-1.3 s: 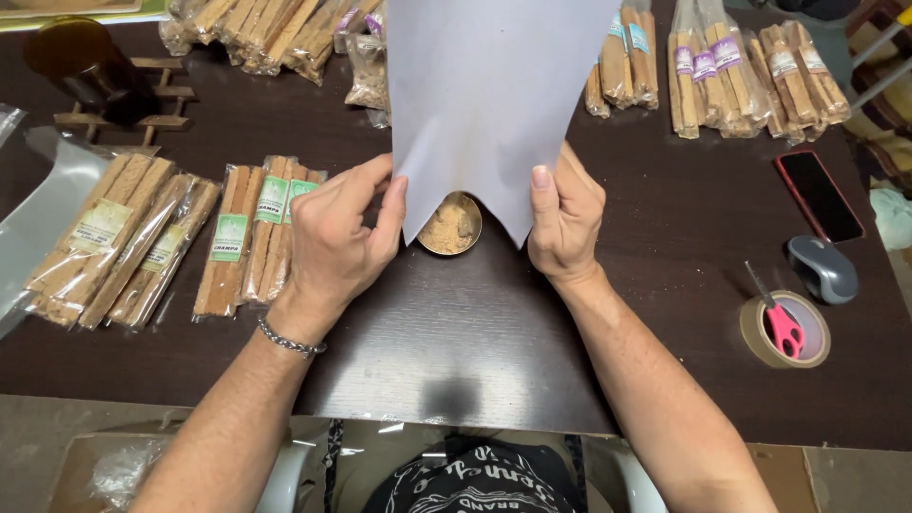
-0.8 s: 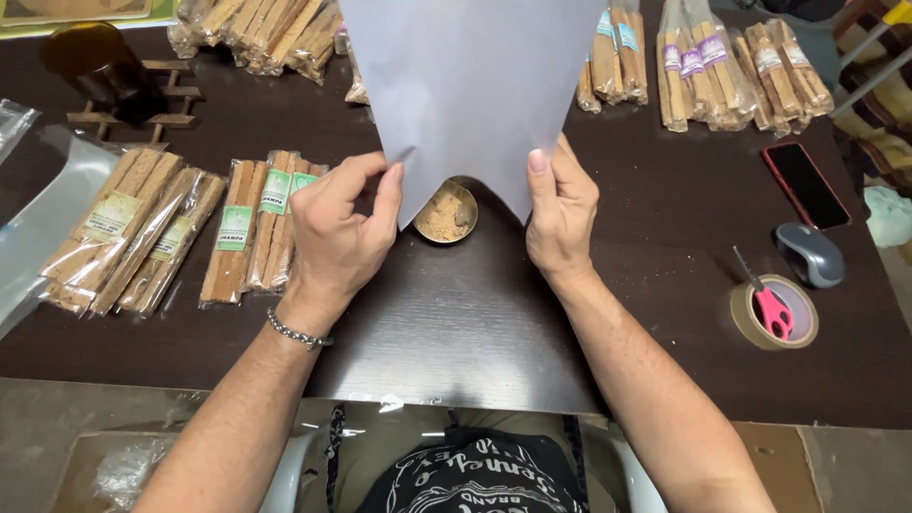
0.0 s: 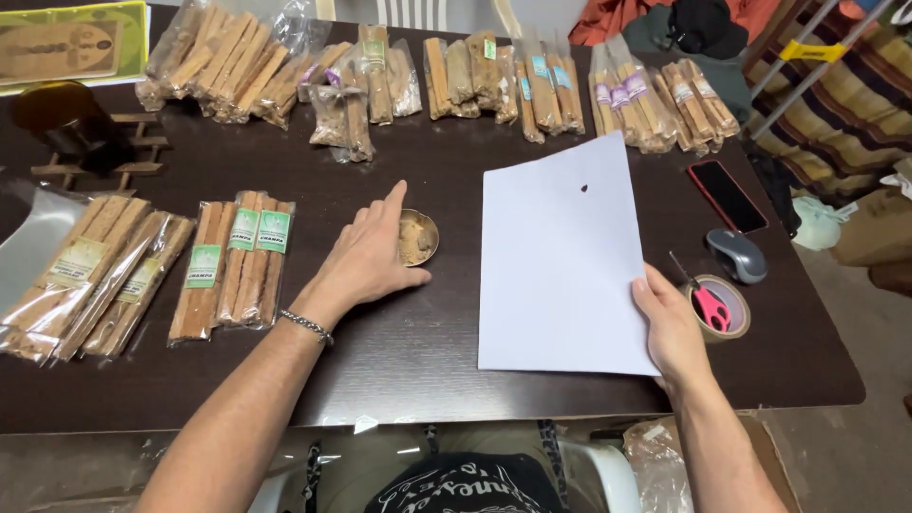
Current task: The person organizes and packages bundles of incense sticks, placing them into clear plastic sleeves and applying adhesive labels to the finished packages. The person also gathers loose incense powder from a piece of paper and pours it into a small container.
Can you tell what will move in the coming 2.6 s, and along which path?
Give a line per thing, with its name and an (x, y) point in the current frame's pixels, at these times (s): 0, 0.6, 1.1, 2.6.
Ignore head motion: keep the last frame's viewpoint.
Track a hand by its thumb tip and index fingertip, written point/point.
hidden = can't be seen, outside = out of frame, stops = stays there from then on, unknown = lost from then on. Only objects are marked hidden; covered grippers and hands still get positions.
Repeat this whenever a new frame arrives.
white sheet of paper: (561, 264) (478, 286) (438, 291) (438, 291)
small round metal bowl of incense powder: (412, 238) (334, 236) (388, 188) (447, 134)
left hand: (423, 281)/(398, 182) (349, 279)/(304, 174) (405, 218)/(365, 137) (396, 231)/(394, 216)
right hand: (634, 279)/(626, 259) (551, 296)/(542, 269) (611, 361)/(610, 324) (628, 184)/(605, 229)

